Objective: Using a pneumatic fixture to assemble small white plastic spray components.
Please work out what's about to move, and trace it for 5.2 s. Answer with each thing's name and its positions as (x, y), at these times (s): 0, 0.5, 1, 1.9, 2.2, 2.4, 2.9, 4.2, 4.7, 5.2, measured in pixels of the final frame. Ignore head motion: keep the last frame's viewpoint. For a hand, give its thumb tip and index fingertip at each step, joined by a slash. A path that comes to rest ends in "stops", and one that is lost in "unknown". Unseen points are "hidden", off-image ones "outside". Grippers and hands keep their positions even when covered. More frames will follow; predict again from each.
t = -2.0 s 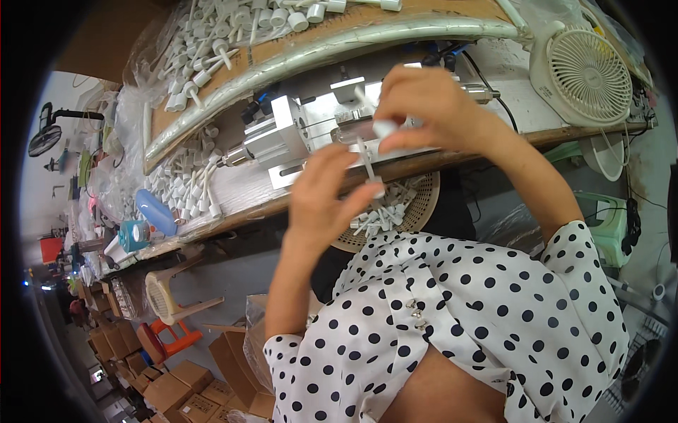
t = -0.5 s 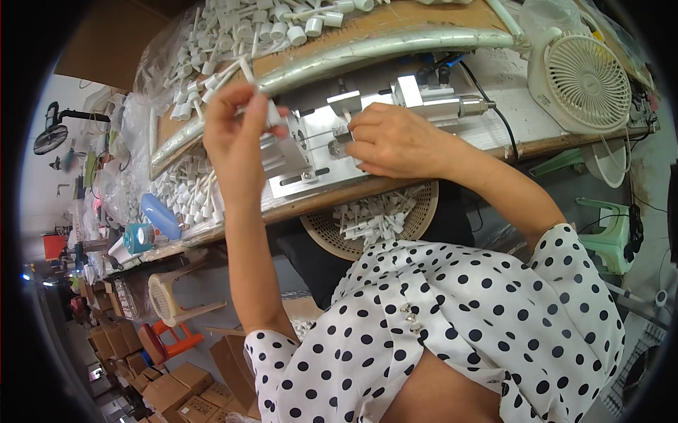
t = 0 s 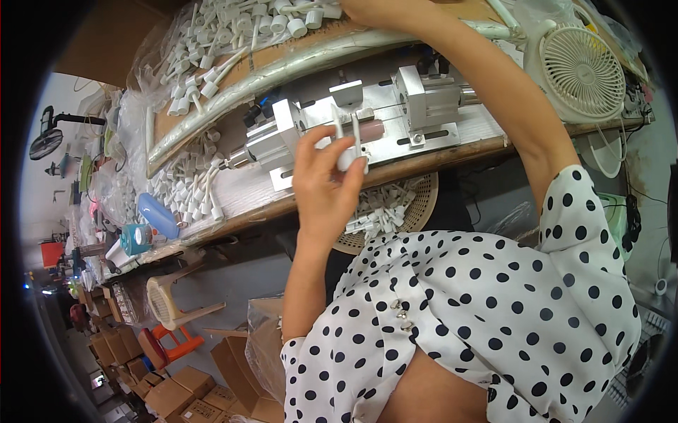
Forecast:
white plastic spray nozzle: (344, 154) (350, 113) hidden hidden hidden hidden hidden hidden hidden hidden
white plastic spray nozzle: hidden (381, 27) (348, 113) hidden hidden hidden hidden hidden hidden hidden
white plastic spray nozzle: hidden hidden (226, 66) (352, 114) (352, 111) (371, 151) hidden hidden hidden hidden
white plastic spray nozzle: hidden hidden hidden (343, 33) (384, 80) (383, 139) (355, 129) hidden hidden hidden
white plastic spray nozzle: hidden hidden hidden hidden hidden hidden hidden (350, 111) (359, 160) hidden
white plastic spray nozzle: hidden hidden hidden hidden hidden hidden hidden (216, 75) (260, 100) (317, 163)
white plastic spray nozzle: hidden hidden hidden hidden hidden hidden (362, 6) (362, 6) (355, 17) (348, 114)
left hand: (353, 162)/(346, 138) (373, 149)/(367, 131) (226, 70)/(223, 61) (369, 153)/(361, 136) (370, 148)/(364, 130) (279, 103)/(276, 88) (214, 89)/(210, 84) (211, 78)/(214, 71) (244, 79)/(240, 67) (306, 154)/(290, 136)
right hand: (329, 17)/(324, 2) (374, 44)/(365, 26) (362, 163)/(366, 146) (348, 39)/(340, 30) (385, 101)/(383, 73) (384, 151)/(381, 127) (359, 132)/(352, 115) (370, 156)/(363, 143) (357, 19)/(350, 14) (367, 153)/(369, 145)

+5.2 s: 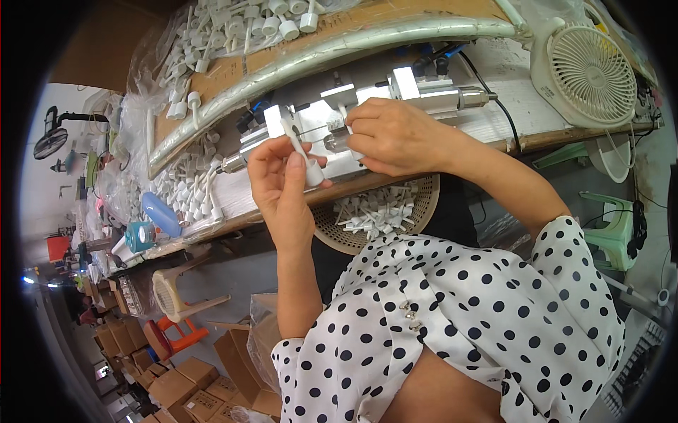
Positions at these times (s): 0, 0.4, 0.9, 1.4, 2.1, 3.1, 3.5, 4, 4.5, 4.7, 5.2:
white plastic spray nozzle: (309, 167) (313, 172) (344, 115) (374, 190) hidden hidden hidden hidden hidden hidden hidden
white plastic spray nozzle: (344, 114) (357, 144) hidden hidden hidden hidden hidden hidden hidden hidden hidden
white plastic spray nozzle: hidden hidden (321, 46) (348, 116) (360, 193) hidden hidden hidden hidden hidden hidden
white plastic spray nozzle: (194, 103) (194, 103) (194, 103) (193, 103) hidden (309, 193) (358, 151) hidden hidden hidden hidden
white plastic spray nozzle: hidden hidden hidden hidden (289, 23) (344, 112) hidden hidden hidden hidden hidden
white plastic spray nozzle: hidden hidden hidden hidden hidden hidden hidden (367, 1) (345, 114) (348, 113) (371, 183)
white plastic spray nozzle: hidden hidden hidden hidden hidden hidden hidden (233, 61) (180, 70) (220, 99) (351, 154)
left hand: (300, 156)/(284, 138) (325, 184)/(305, 155) (366, 153)/(361, 137) (184, 117)/(197, 99) (315, 142)/(306, 133) (327, 198)/(316, 181) (211, 129)/(201, 114) (241, 60)/(230, 52) (189, 56)/(188, 51) (200, 102)/(208, 89) (367, 161)/(354, 144)
right hand: (364, 154)/(366, 146) (324, 87)/(319, 69) (331, 46)/(322, 34) (370, 161)/(365, 147) (288, 29)/(283, 19) (363, 156)/(365, 145) (363, 97)/(349, 87) (374, 7)/outside (368, 154)/(360, 143) (363, 157)/(354, 144) (302, 17)/(304, 6)

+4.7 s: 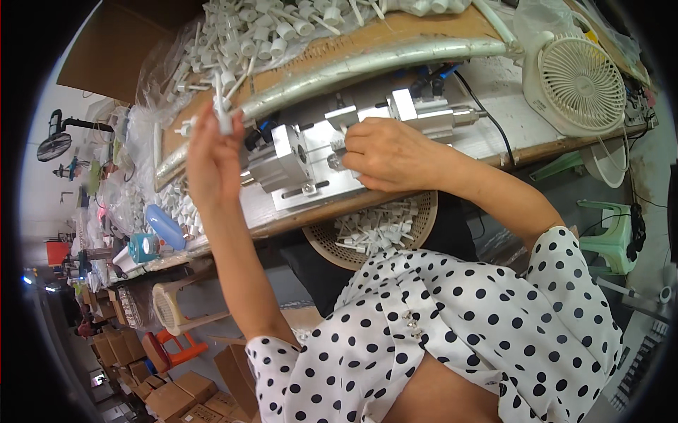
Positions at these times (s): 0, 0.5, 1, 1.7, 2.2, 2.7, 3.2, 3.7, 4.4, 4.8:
white plastic spray nozzle: (345, 131) (369, 199) hidden hidden hidden hidden hidden hidden hidden hidden
white plastic spray nozzle: (222, 116) (349, 171) (345, 127) hidden hidden hidden hidden hidden hidden hidden
white plastic spray nozzle: hidden hidden (353, 76) (337, 131) (342, 130) (366, 185) hidden hidden hidden hidden
white plastic spray nozzle: hidden (217, 102) (217, 102) (218, 99) (212, 101) (329, 177) (342, 130) hidden hidden hidden
white plastic spray nozzle: hidden hidden hidden hidden hidden hidden (368, 81) (344, 128) hidden hidden
white plastic spray nozzle: hidden hidden hidden hidden hidden (227, 86) (227, 86) (230, 83) (338, 131) (342, 128)
white plastic spray nozzle: hidden hidden hidden hidden hidden hidden (331, 51) (331, 51) (315, 41) (361, 75)
left hand: (204, 119)/(211, 106) (365, 178)/(352, 161) (372, 162)/(359, 145) (222, 98)/(217, 89) (207, 108)/(212, 108) (343, 179)/(331, 160) (370, 166)/(363, 152) (238, 76)/(231, 71) (353, 171)/(349, 154) (365, 166)/(360, 149)
right hand: (361, 174)/(352, 161) (300, 37)/(302, 26) (359, 89)/(351, 70) (357, 175)/(363, 166) (361, 178)/(356, 162) (320, 44)/(327, 27) (379, 97)/(368, 66) (364, 174)/(357, 161) (329, 38)/(327, 29) (362, 96)/(358, 81)

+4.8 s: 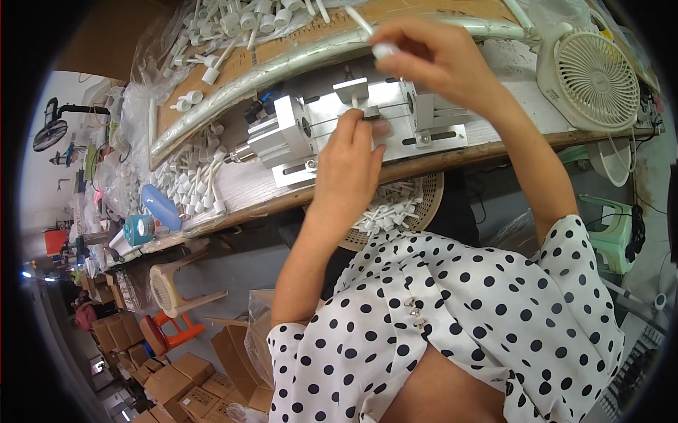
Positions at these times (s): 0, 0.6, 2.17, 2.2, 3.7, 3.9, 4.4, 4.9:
white plastic spray nozzle: (381, 47) (353, 107) hidden hidden hidden hidden hidden hidden
white plastic spray nozzle: hidden hidden (192, 91) (193, 91) (363, 190) hidden hidden hidden
white plastic spray nozzle: hidden hidden hidden hidden (390, 118) (358, 143) (355, 106) (352, 103)
white plastic spray nozzle: hidden hidden hidden hidden (172, 115) (166, 129) (160, 119) (198, 113)
left hand: (376, 145)/(372, 126) (219, 73)/(216, 60) (205, 77)/(196, 78) (208, 80)/(199, 81) (312, 147)/(298, 133) (180, 112)/(171, 110) (168, 112)/(158, 110) (206, 112)/(196, 107)
right hand: (379, 70)/(375, 55) (363, 162)/(370, 141) (364, 162)/(358, 141) (364, 162)/(359, 140) (378, 116)/(368, 104) (372, 136)/(362, 125) (373, 147)/(362, 130) (370, 141)/(359, 124)

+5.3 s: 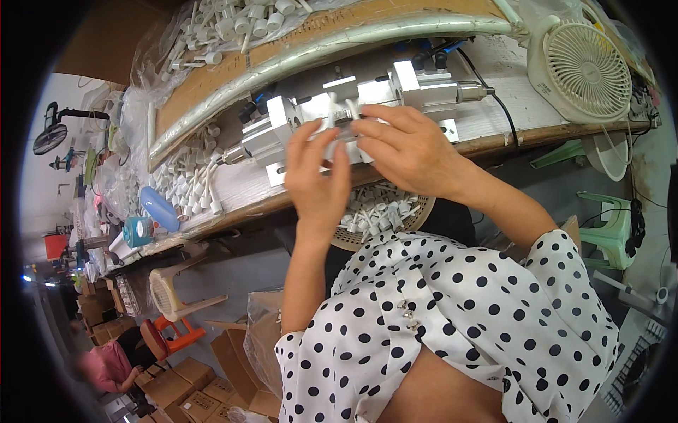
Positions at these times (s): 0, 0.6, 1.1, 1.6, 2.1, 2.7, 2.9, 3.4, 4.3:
white plastic spray nozzle: (360, 151) (389, 153) (378, 188) (386, 203) hidden hidden hidden hidden hidden
white plastic spray nozzle: (333, 140) (352, 111) hidden hidden hidden hidden hidden hidden hidden
left hand: (336, 143)/(333, 128) (365, 140)/(359, 128) (369, 167)/(377, 162) (375, 184)/(378, 187) (371, 245)/(370, 241) (371, 246)/(373, 241) (374, 243)/(372, 237) (317, 241)/(316, 239) unknown
right hand: (377, 152)/(372, 141) (401, 159)/(396, 142) (380, 199)/(380, 175) (392, 211)/(392, 191) (421, 228)/(416, 219) (425, 227)/(426, 224) (422, 212)/(417, 206) outside outside

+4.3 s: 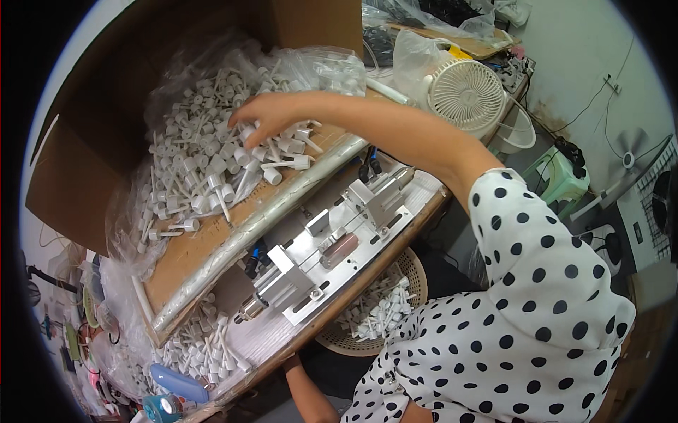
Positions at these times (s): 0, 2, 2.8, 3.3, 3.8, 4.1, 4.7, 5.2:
white plastic spray nozzle: hidden hidden hidden hidden (255, 187) (250, 187) (340, 253) (324, 239)
white plastic spray nozzle: hidden hidden hidden hidden hidden (279, 141) (338, 173) (367, 203)
right hand: (248, 144)/(231, 124) (270, 7)/outside (350, 61)/(359, 47) (305, 79)/(318, 66) (302, 77)/(298, 68) (285, 145)/(274, 131) (338, 182)/(317, 171) (368, 220)/(352, 200)

